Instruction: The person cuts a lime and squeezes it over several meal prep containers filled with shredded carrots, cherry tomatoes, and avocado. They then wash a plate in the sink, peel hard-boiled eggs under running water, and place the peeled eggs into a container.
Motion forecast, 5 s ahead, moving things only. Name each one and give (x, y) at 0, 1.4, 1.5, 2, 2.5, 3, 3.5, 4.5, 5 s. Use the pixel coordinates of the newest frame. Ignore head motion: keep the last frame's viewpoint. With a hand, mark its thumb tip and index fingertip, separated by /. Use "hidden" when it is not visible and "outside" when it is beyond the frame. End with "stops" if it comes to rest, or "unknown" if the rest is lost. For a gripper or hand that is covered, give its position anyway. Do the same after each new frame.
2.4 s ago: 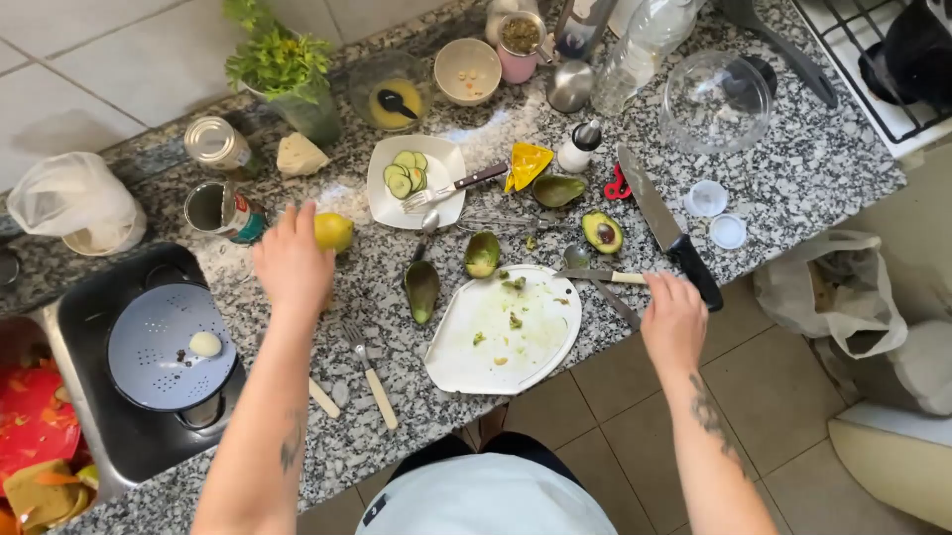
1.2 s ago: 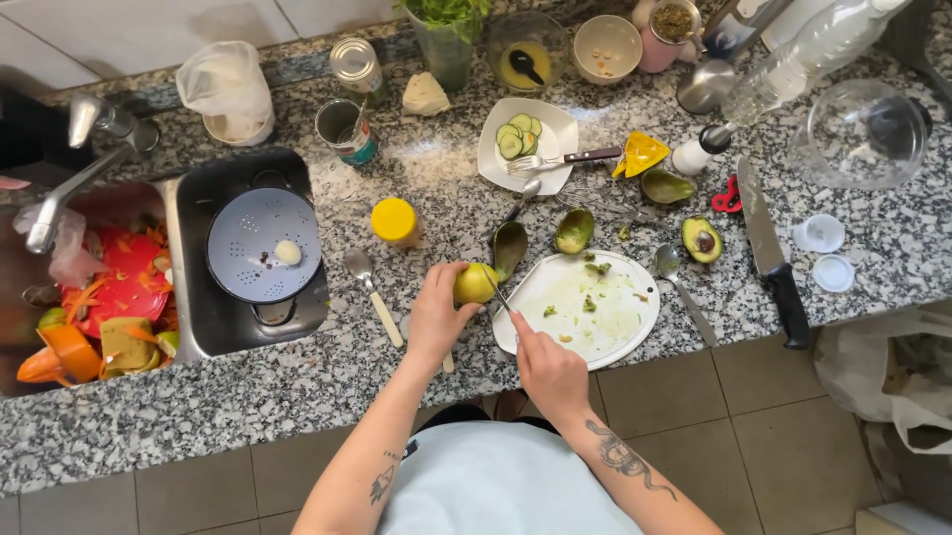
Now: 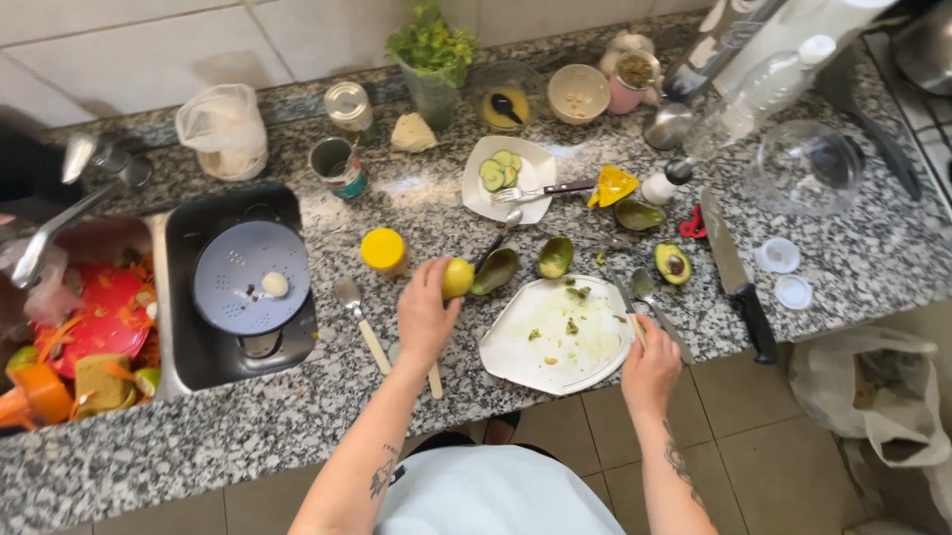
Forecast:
small knife with cream handle: (632, 317) (484, 294) (483, 293) (484, 290) (481, 286) (476, 278) (473, 280) (481, 308) (500, 324)
right hand: (637, 341)/(640, 318) (495, 319)/(487, 297) (495, 318)/(487, 295) (494, 319)/(487, 295) (490, 312)/(484, 289) (483, 302)/(477, 279) (479, 301)/(475, 279) (498, 345)/(483, 312) (517, 357)/(505, 328)

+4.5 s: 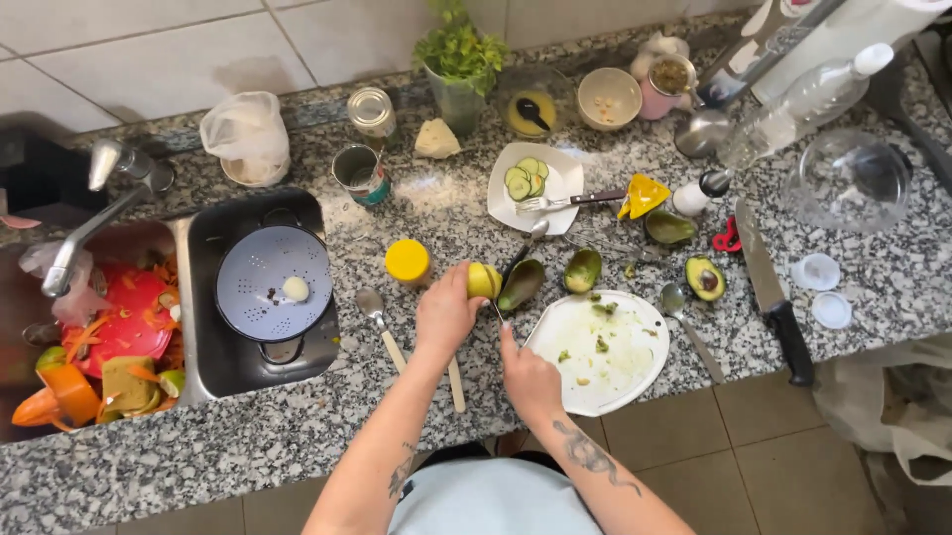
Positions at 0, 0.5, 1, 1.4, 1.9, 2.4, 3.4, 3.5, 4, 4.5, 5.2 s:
small cut lime wedge: (494, 282) (498, 282) (507, 275) (711, 534) outside outside outside outside outside outside outside
small knife with cream handle: (503, 322) (523, 342) (647, 286) hidden hidden hidden hidden hidden hidden hidden hidden
left hand: (483, 299)/(465, 261) (476, 299)/(463, 258) (488, 290)/(504, 253) (671, 531)/(734, 528) outside outside outside outside outside outside outside
right hand: (520, 360)/(504, 326) (540, 376)/(528, 346) (643, 323)/(658, 306) outside/(706, 495) outside outside outside outside outside outside outside

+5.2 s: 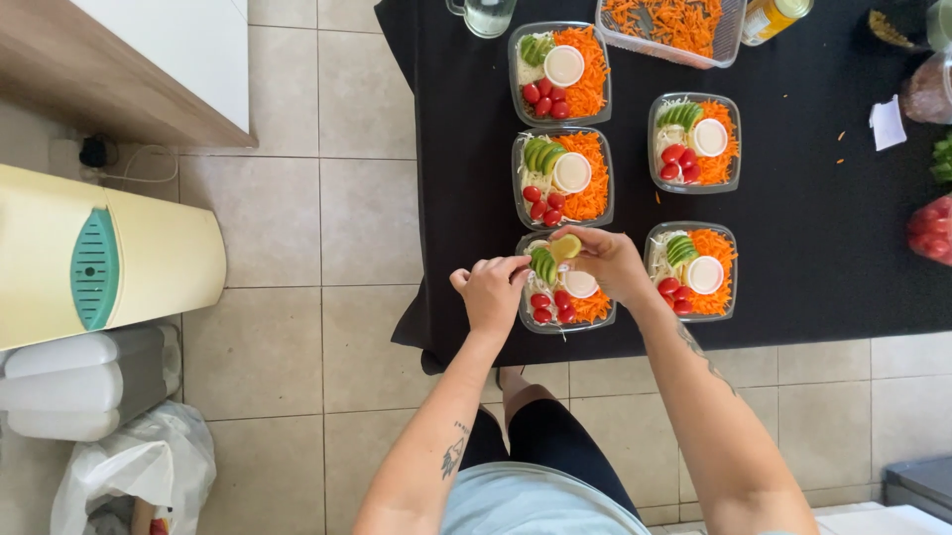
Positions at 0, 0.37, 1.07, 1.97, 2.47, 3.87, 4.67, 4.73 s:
small cut lime wedge: (565, 248) (569, 255) (572, 253) (726, 238) (727, 247) (752, 240) (728, 80) (725, 75)
left hand: (527, 272)/(528, 263) (527, 273)/(529, 264) (526, 276)/(528, 267) (556, 375)/(557, 353) (575, 408)/(574, 388) (565, 410)/(564, 388) (497, 326)/(489, 305) (496, 333)/(487, 314)
right hand: (557, 270)/(555, 229) (557, 276)/(558, 235) (561, 272)/(560, 233) (712, 249)/(717, 228) (712, 259)/(716, 238) (768, 237)/(751, 210) (732, 78)/(720, 64) (723, 80)/(714, 64)

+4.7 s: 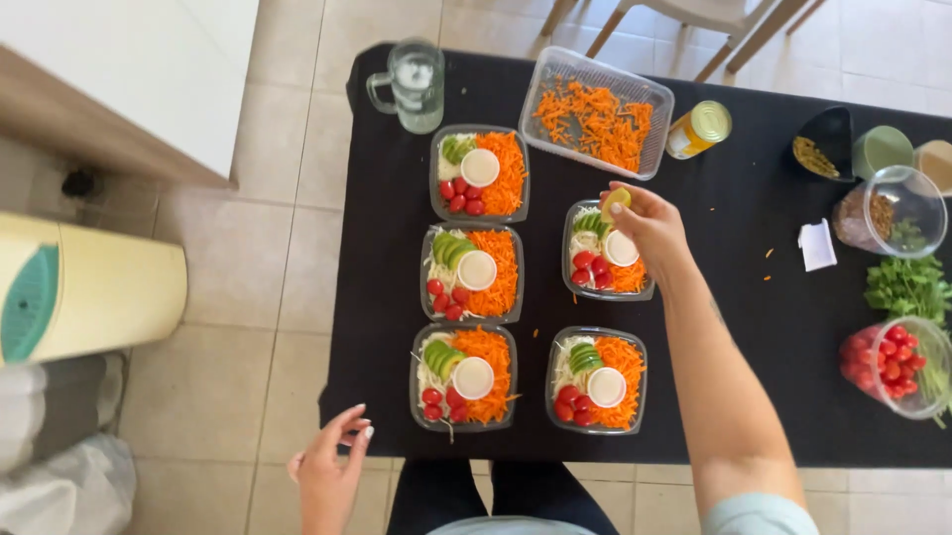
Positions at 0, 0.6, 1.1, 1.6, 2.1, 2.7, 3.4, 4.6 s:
small cut lime wedge: (616, 202) (618, 213) (624, 212) (608, 207) (616, 214) (617, 209) (444, 242) (446, 241)
left hand: (366, 434)/(363, 411) (412, 461)/(408, 441) (421, 469)/(417, 450) (425, 469)/(420, 450) (427, 468)/(425, 449) (418, 467)/(418, 449) (390, 477)/(389, 458) (397, 474)/(398, 457)
right hand: (611, 207)/(609, 189) (609, 225)/(607, 206) (613, 221)/(613, 206) (597, 217)/(597, 201) (603, 221)/(603, 206) (612, 224)/(613, 189) (447, 257)/(435, 243) (442, 258)/(435, 243)

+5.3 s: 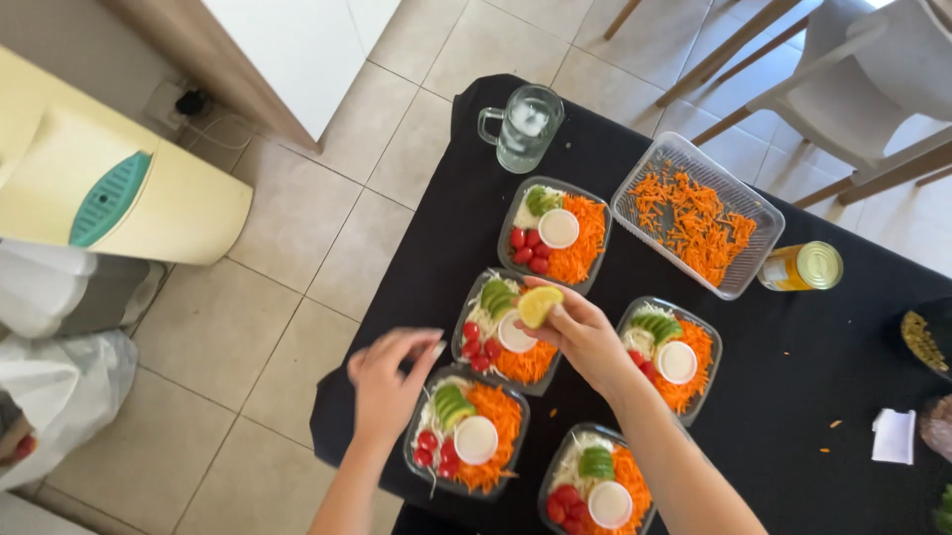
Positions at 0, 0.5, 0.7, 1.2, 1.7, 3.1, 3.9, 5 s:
small cut lime wedge: (538, 305) (598, 308) (618, 300) (616, 192) (570, 169) (563, 171) (567, 171) (650, 243)
left hand: (435, 350)/(440, 340) (538, 210)/(535, 211) (534, 206)/(531, 209) (413, 265)/(404, 241) (390, 334)/(374, 304) (560, 178)/(559, 164) (557, 167)/(559, 167) (647, 240)/(658, 215)
right hand: (550, 306)/(528, 282) (606, 312)/(595, 285) (635, 304)/(616, 280) (625, 189)/(617, 172) (563, 183)/(563, 162) (567, 188)/(563, 165) (563, 192)/(562, 168) (638, 274)/(658, 214)

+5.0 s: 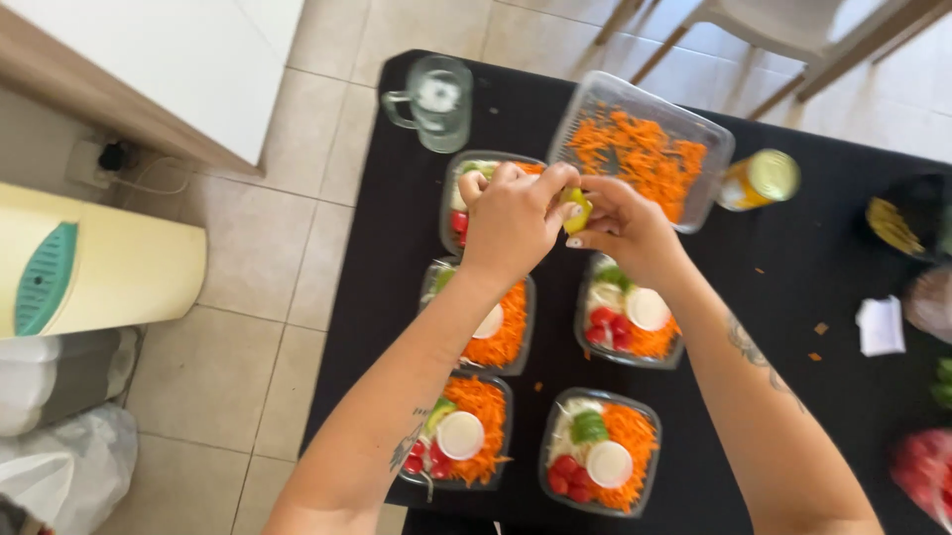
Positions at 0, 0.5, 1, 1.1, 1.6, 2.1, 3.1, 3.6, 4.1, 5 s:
small cut lime wedge: (574, 210) (653, 263) (647, 263) (647, 262) (647, 220) (475, 151) (476, 165) (487, 161) outside outside
left hand: (568, 208)/(572, 180) (639, 271)/(633, 258) (632, 258)/(629, 262) (635, 257)/(628, 261) (418, 294)/(416, 269) (469, 170)/(455, 137) (436, 185)/(430, 161) (350, 428)/(323, 392) outside outside
right hand: (572, 244)/(578, 176) (650, 284)/(644, 250) (645, 279)/(639, 260) (645, 279)/(639, 259) (637, 244)/(643, 191) (477, 171)/(469, 139) (473, 184)/(463, 151) (475, 181)/(478, 146) outside outside

